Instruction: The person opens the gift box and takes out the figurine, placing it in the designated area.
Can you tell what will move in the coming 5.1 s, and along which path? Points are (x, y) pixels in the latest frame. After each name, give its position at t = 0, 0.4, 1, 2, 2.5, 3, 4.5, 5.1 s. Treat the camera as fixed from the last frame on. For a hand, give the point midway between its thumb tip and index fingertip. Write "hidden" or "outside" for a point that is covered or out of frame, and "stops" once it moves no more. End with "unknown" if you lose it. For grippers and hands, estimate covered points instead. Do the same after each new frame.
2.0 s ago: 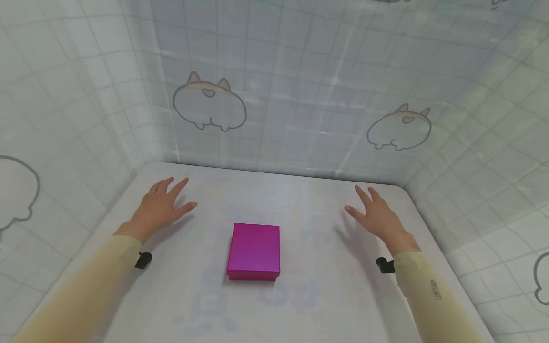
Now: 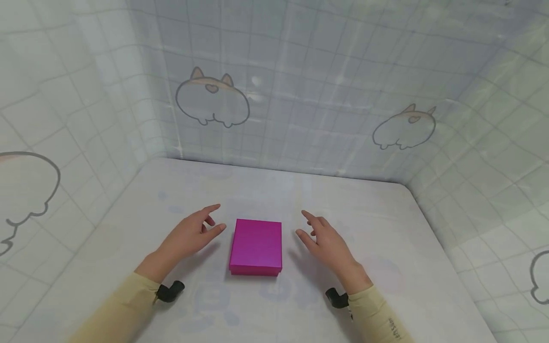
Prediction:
magenta gift box lid: (256, 245) (256, 245) (256, 245) (255, 243) (256, 242) (255, 239) (218, 212) (198, 216)
left hand: (213, 218) (218, 222) (223, 226) (228, 234) (228, 237) (228, 233) (185, 218) (163, 231)
right hand: (292, 223) (282, 227) (272, 234) (269, 238) (269, 242) (269, 239) (232, 216) (214, 224)

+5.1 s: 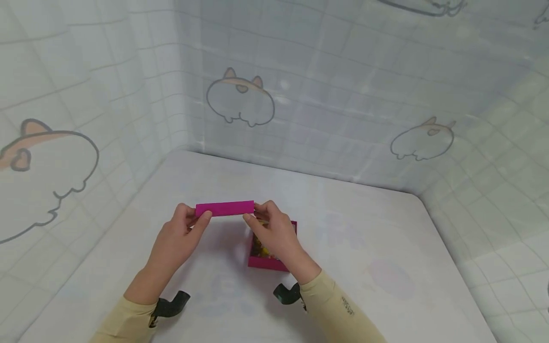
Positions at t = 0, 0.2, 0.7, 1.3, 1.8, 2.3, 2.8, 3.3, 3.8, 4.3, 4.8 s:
magenta gift box lid: (226, 209) (222, 210) (210, 210) (189, 221) (184, 230) stops
left hand: (193, 220) (189, 220) (178, 223) (152, 237) (146, 246) (144, 248) (142, 252) (139, 244) (157, 230) (194, 222) (223, 223)
right hand: (241, 217) (238, 219) (223, 225) (197, 242) (189, 250) (188, 258) (188, 262) (187, 259) (211, 249) (245, 235) (265, 218)

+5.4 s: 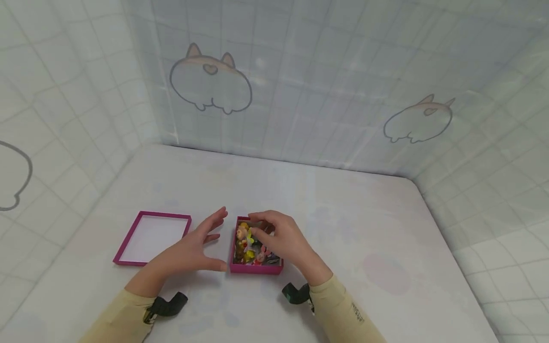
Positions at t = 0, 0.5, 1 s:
left hand: (218, 238) (227, 244) (230, 244)
right hand: (241, 227) (235, 235) (231, 238)

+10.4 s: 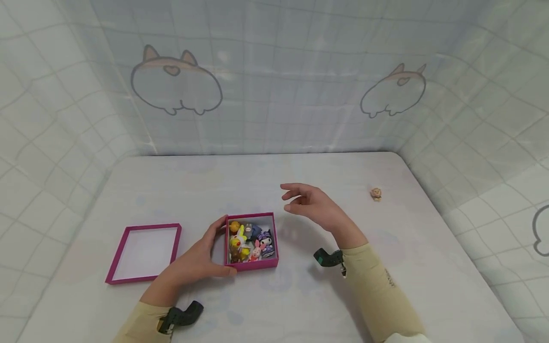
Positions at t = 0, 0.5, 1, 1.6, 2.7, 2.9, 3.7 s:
small gray figurine: (248, 230) (248, 230) (248, 230) (248, 230) (247, 229) (246, 226) (260, 208)
right hand: (275, 198) (254, 211) (244, 223) (239, 230) (235, 231) (234, 227) (247, 210)

